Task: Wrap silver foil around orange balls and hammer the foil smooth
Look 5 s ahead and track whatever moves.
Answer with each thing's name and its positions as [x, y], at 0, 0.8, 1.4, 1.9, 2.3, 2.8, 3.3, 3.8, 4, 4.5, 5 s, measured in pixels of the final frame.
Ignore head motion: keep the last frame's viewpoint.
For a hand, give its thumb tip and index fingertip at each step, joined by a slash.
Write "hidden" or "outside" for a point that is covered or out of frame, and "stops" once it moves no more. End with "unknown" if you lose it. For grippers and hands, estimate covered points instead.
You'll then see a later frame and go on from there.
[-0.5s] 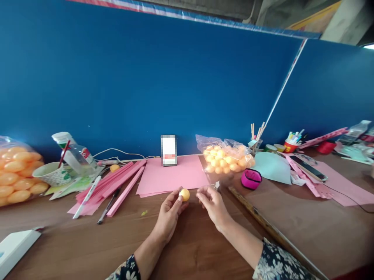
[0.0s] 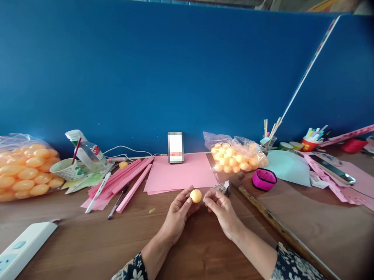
left hand: [191, 198]/[192, 187] [198, 204]/[197, 191] [200, 206]/[198, 192] [200, 206]/[197, 192] stops
right hand: [206, 198]/[206, 199] [205, 200]/[204, 202] [203, 202]/[203, 203] [203, 202]/[202, 204] stops

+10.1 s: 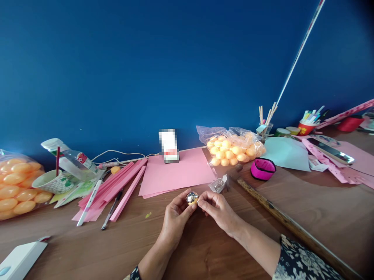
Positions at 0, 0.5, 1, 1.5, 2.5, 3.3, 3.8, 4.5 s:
left hand: [196, 204]/[191, 190] [196, 204]/[191, 190] [196, 205]/[191, 190] [196, 205]/[191, 190] [198, 205]/[194, 191] [195, 202]/[194, 190] [190, 199]/[192, 190] [188, 199]/[191, 192]
right hand: [199, 201]/[200, 207] [199, 202]/[200, 208] [198, 201]/[201, 208] [198, 202]/[201, 209] [199, 200]/[203, 202] [199, 201]/[202, 204] [207, 192]/[207, 192] [232, 179]/[234, 179]

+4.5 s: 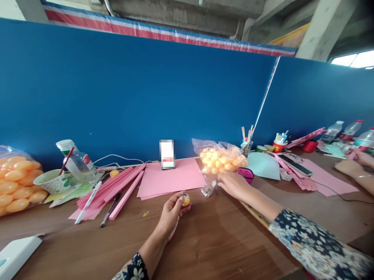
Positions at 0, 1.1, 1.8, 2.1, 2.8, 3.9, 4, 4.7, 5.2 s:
wooden-handled claw hammer: [257, 215] [257, 216] [224, 226] [223, 225] [222, 223] [226, 222] [233, 220] [255, 211] [260, 209]
left hand: [184, 196]/[186, 192] [193, 205]/[188, 191] [195, 207]/[192, 193] [195, 208]/[192, 193] [195, 209]/[190, 196] [194, 206]/[189, 195] stops
right hand: [220, 183]/[222, 183] [239, 197]/[239, 202] [220, 225]/[222, 236] [220, 222]/[221, 233] [218, 222]/[218, 230] [225, 222]/[222, 227] [233, 220]/[229, 218] [252, 210]/[249, 207] [253, 205]/[248, 200]

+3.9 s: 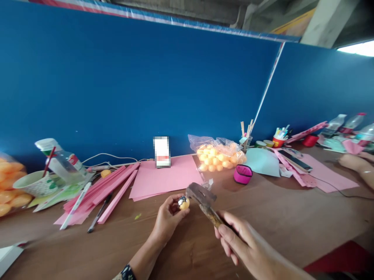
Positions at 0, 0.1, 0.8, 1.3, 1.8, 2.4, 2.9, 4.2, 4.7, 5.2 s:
orange ball with silver foil: [184, 203] [182, 202] [184, 202] [183, 202] [183, 202] [183, 203] [182, 201] [176, 196] [179, 197] [180, 199]
wooden-handled claw hammer: [222, 227] [230, 224] [254, 211] [259, 209] stops
left hand: [189, 209]/[184, 197] [188, 207]/[183, 195] [189, 206]/[183, 194] [189, 207]/[183, 195] [188, 208]/[184, 196] [188, 208]/[184, 195] [186, 205]/[182, 192] [174, 197]/[174, 188] [178, 199]/[177, 190] [182, 201]/[180, 191]
right hand: [221, 228]/[218, 233] [230, 226]/[225, 222] [250, 211]/[247, 207] [251, 205]/[246, 199] [217, 189]/[217, 193] [203, 187]/[206, 191] [204, 184]/[203, 187] [189, 192]/[188, 192] [189, 194]/[187, 194] [188, 194]/[187, 197]

